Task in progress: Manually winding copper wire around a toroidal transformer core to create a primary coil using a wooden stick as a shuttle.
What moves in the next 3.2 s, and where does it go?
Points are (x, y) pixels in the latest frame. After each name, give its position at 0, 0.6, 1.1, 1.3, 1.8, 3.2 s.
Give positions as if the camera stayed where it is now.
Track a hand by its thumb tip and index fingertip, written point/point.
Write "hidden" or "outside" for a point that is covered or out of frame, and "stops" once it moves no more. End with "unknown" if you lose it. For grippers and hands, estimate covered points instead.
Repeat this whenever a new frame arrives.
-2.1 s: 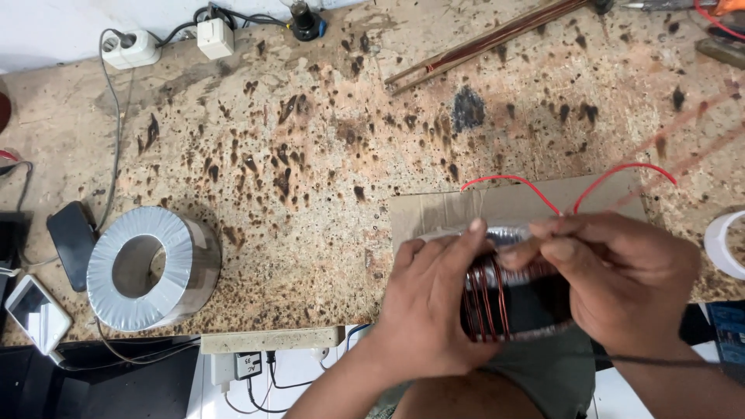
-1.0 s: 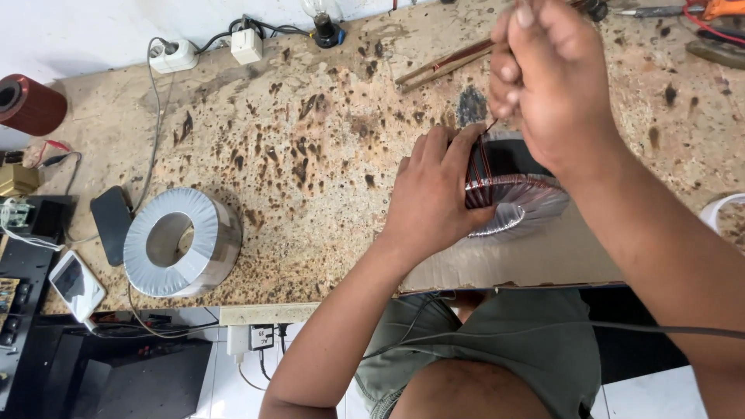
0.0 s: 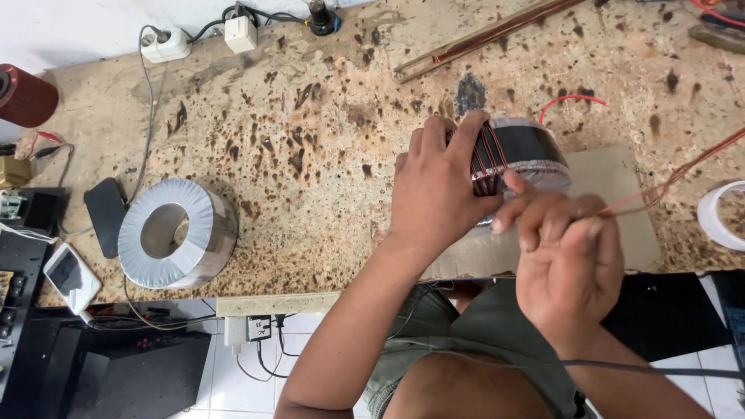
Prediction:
toroidal transformer core with black band: (510, 169) (512, 173) (525, 173) (524, 177) (530, 180) (516, 174)
loose length of copper wire: (640, 200) (671, 249) (602, 235) (583, 238) (626, 237) (596, 216)
left hand: (498, 195)/(476, 116) (507, 197)/(481, 118) (499, 189)/(506, 111) (496, 177)/(524, 131) (525, 170)/(526, 158) (504, 195)/(494, 113)
right hand: (582, 227)/(554, 239) (544, 270)/(521, 288) (524, 253)/(503, 257) (517, 251)/(496, 255) (544, 269)/(512, 275) outside

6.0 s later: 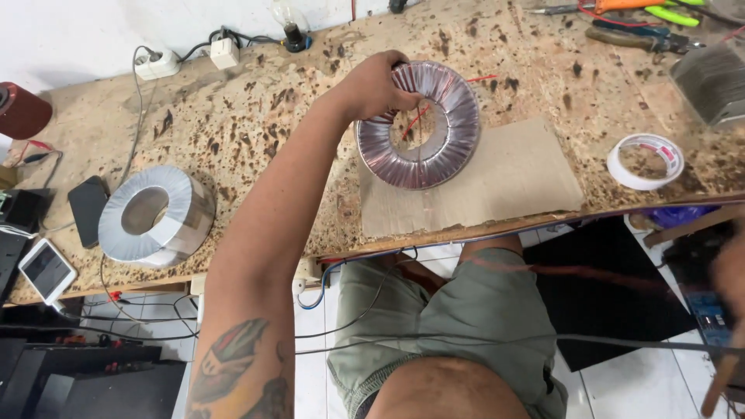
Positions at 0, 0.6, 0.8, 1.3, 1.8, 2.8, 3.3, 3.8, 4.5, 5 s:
toroidal transformer core with black band: (417, 126) (439, 129) (435, 129) (439, 122) (441, 116) (445, 116) (438, 89) (437, 92) (438, 85) (436, 80)
wooden shuttle stick wound with copper wire: (724, 372) (502, 256) (423, 171) (442, 170) (472, 40) (472, 14) stops
loose length of copper wire: (582, 274) (379, 107) (379, 107) (379, 107) (379, 107) outside (414, 25) (417, 40) outside outside
left hand: (423, 99)/(406, 61) (445, 132)/(430, 65) (439, 135)/(425, 65) (433, 148)/(419, 76) (439, 143)/(427, 68) (432, 147)/(429, 66) (428, 92)/(438, 71) (431, 94)/(427, 85) (438, 82)/(427, 53) (433, 88)/(425, 55)
right hand: (690, 238)/(660, 255) (505, 226)/(497, 220) (523, 102)/(527, 105) (412, 100)/(429, 106) (469, 19)/(461, 62) (436, 21)/(428, 32) (422, 23)/(403, 15) (415, 16)/(416, 12) (410, 46)/(403, 33) (396, 9)/(388, 21)

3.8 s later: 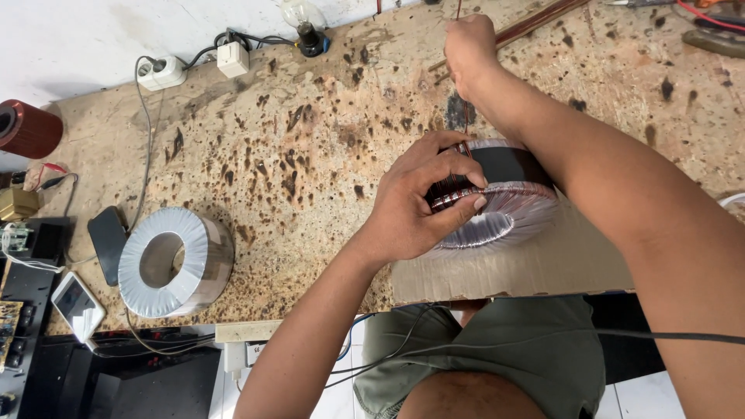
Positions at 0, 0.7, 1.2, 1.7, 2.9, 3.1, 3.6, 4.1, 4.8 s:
toroidal transformer core with black band: (494, 194) (494, 179) (491, 173) (492, 196) (489, 205) (492, 207) (495, 209) (491, 204) (489, 202)
loose length of copper wire: (466, 111) (439, 12) (418, 3) hidden (626, 288) (592, 281) (459, 262) (462, 259) (481, 268)
left hand: (484, 195)/(480, 185) (495, 179)/(479, 128) (487, 188)/(476, 133) (491, 203)/(477, 134) (488, 208)/(476, 147) (488, 218)/(476, 153) (496, 225)/(484, 157) (483, 217)/(477, 151) (482, 209)/(475, 144)
right hand: (456, 29)/(456, 19) (447, 64)/(441, 53) (431, 22)/(421, 38) (541, 3)/(557, 63) (542, 272)/(528, 260) (539, 313)/(522, 301) (474, 333)/(465, 321) (467, 309)/(446, 298) (501, 248)/(495, 246)

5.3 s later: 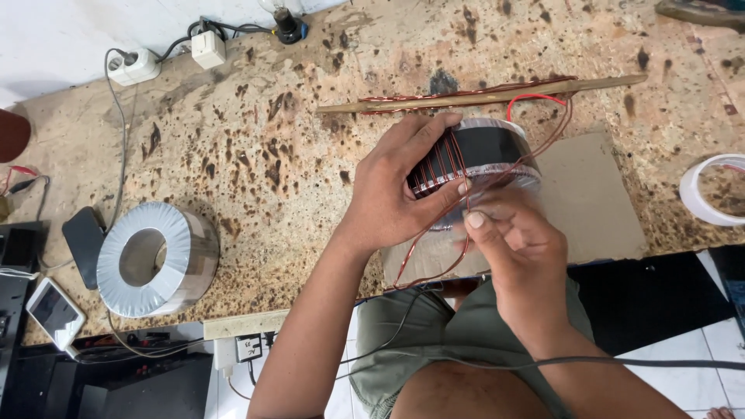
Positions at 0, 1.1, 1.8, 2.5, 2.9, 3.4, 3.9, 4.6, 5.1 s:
toroidal transformer core with black band: (473, 172) (472, 171) (472, 175) (471, 174) (470, 175) (483, 159) (493, 167) (492, 176) (490, 179)
loose length of copper wire: (463, 239) (463, 221) (475, 220) (479, 222) (479, 234) (468, 198) (466, 205) (478, 234) (579, 304)
left hand: (462, 182)/(455, 114) (462, 179)/(456, 115) (460, 180)/(461, 126) (465, 183)/(439, 124) (462, 182)/(463, 142) (477, 153)/(476, 113) (476, 181)/(482, 103) (484, 187)/(468, 110) (483, 183)/(469, 108)
right hand: (474, 219)/(471, 219) (467, 237)/(492, 203) (484, 221)/(465, 205) (485, 207)/(469, 198) (482, 224)/(470, 205) (479, 194)/(457, 216) (475, 205)/(471, 235) (424, 284)/(454, 225) (622, 314)/(615, 321)

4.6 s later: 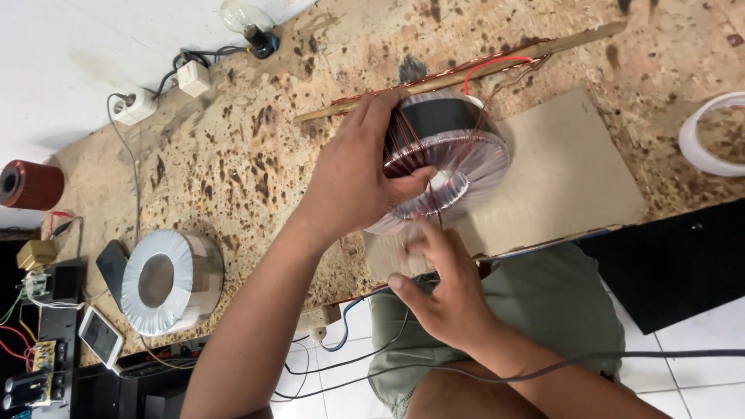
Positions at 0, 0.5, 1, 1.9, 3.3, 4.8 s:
loose length of copper wire: (440, 221) (560, 281) (464, 253) (460, 248) (578, 252) (532, 262)
right hand: (392, 279)/(414, 216) (605, 287)/(598, 296) (461, 220)/(453, 220) (453, 206)/(442, 216) (433, 196)/(434, 192) (514, 223)/(498, 209)

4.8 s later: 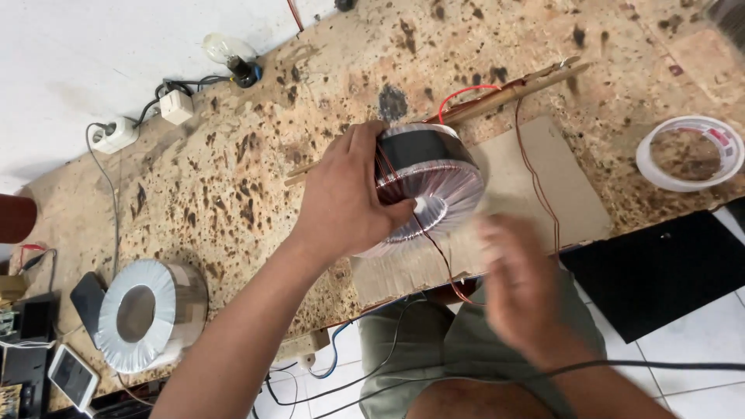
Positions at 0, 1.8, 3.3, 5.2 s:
toroidal transformer core with black band: (419, 189) (388, 188) (397, 201) (393, 171)
wooden shuttle stick wound with copper wire: (454, 116) hidden (474, 310) (338, 5)
loose length of copper wire: (512, 279) (524, 219) (448, 281) (370, 104)
left hand: (411, 205)/(386, 130) (391, 179)/(375, 140) (394, 230)/(359, 146) (396, 201)/(373, 126)
right hand: (493, 242)/(478, 229) (739, 173)/outside (412, 156)/(412, 157) (355, 33)/(341, 43)

